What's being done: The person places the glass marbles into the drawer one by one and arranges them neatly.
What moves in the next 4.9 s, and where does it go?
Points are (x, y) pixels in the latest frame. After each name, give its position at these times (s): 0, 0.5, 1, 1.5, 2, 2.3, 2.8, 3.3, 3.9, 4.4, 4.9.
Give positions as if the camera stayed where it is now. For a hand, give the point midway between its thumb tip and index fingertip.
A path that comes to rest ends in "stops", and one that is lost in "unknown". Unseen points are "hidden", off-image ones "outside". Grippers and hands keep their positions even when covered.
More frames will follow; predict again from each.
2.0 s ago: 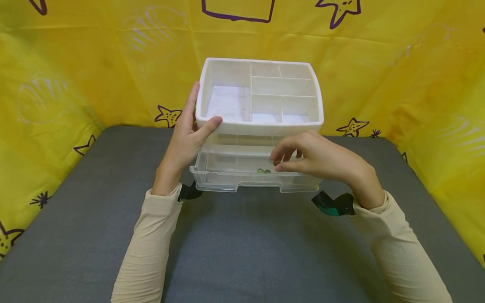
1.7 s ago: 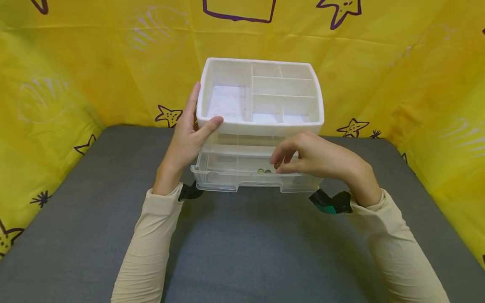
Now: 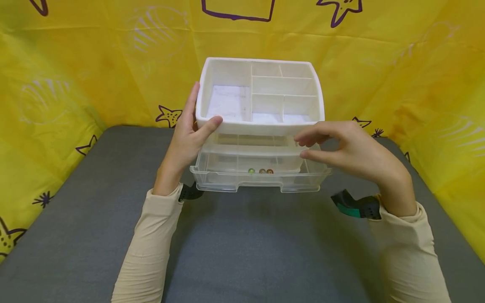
right hand: (296, 151) (313, 153) (324, 157) (331, 160) (338, 162) (344, 161) (354, 161) (360, 163) (362, 168) (362, 172) (362, 176)

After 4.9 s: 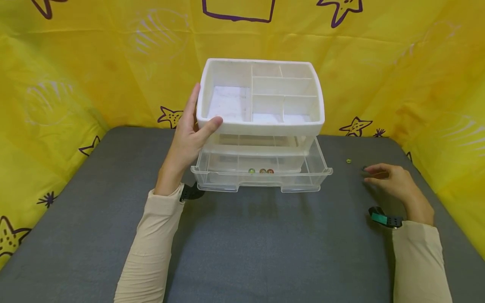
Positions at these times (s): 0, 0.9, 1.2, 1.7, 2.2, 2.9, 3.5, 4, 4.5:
amber glass marble: hidden (369, 181) (365, 176) (358, 173) (355, 167) (352, 162) (350, 158) (346, 158) (341, 157)
right hand: (363, 176) (366, 183) (360, 177) (354, 172) (352, 168) (349, 163) (346, 161) (343, 161) (338, 161)

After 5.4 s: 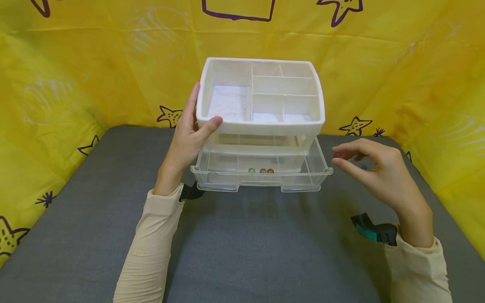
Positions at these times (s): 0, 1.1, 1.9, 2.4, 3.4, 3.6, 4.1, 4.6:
amber glass marble: (336, 155) (325, 156) (312, 154) (292, 155) (278, 164) (277, 165) hidden hidden
right hand: (334, 161) (323, 161) (307, 160) (288, 161) (275, 168) (274, 169) (275, 167) (284, 157)

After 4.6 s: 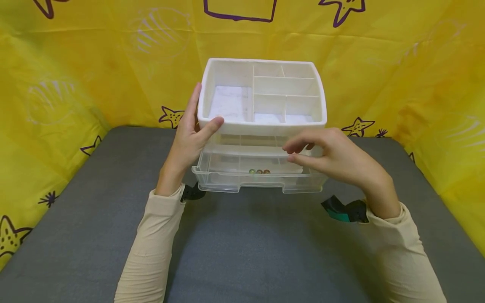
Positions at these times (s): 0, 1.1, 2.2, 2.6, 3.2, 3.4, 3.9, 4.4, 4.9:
right hand: (285, 158) (325, 148) (326, 150) (329, 151) (333, 154) (336, 154) (341, 155) (347, 159) (349, 161)

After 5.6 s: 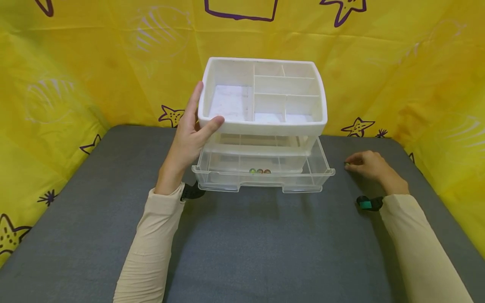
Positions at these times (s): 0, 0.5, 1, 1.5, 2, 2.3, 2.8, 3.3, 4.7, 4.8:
yellow-green glass marble: (349, 163) (344, 159) (344, 155) (344, 152) (342, 148) (341, 145) (338, 143) (339, 143) (299, 154) (296, 154)
right hand: (345, 164) (339, 160) (340, 156) (341, 153) (339, 150) (339, 148) (335, 147) (337, 147) (295, 159) (293, 160)

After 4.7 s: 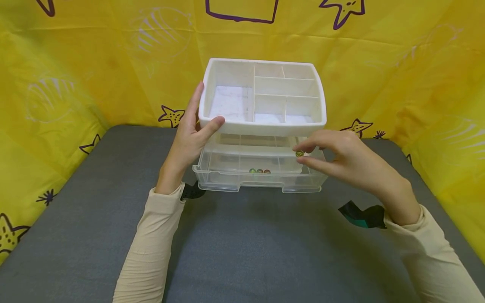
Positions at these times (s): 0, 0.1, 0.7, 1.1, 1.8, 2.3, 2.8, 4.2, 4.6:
yellow-green glass marble: (299, 154) (296, 155) (281, 161) (278, 164) (275, 168) (273, 172) stops
right hand: (295, 159) (293, 160) (279, 166) (274, 168) (271, 172) (273, 165) (288, 157) (330, 149) (336, 150)

